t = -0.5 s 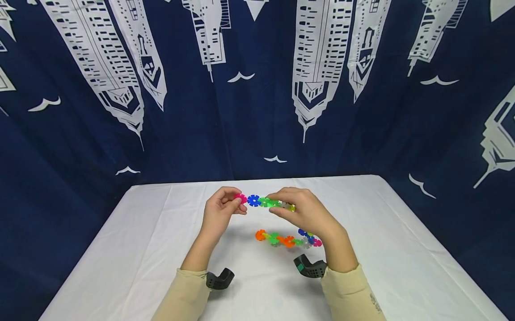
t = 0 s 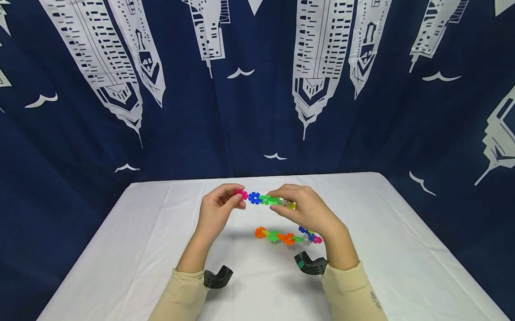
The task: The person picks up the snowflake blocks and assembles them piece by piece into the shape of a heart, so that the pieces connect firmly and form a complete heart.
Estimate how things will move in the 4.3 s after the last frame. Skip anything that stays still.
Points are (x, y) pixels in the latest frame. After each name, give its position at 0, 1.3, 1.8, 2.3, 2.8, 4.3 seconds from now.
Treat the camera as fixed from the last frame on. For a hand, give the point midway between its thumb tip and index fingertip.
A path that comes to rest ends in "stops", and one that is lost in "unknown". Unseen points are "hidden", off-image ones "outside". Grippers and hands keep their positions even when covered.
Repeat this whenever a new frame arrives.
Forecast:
multicolored snowflake block chain: (290, 219) (290, 217) (289, 218) (277, 214) (267, 208) (264, 214)
pink snowflake block: (243, 195) (251, 200) (252, 203) (246, 205) (231, 196) (234, 244)
left hand: (249, 193) (258, 198) (263, 202) (265, 204) (249, 194) (239, 236)
right hand: (275, 203) (271, 201) (270, 203) (272, 197) (292, 200) (293, 204)

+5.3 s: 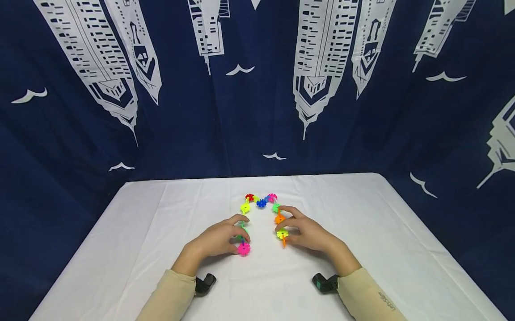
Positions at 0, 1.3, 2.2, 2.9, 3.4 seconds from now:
pink snowflake block: (244, 249) (261, 246) stops
left hand: (249, 248) (270, 250) stops
right hand: (287, 236) (275, 238) stops

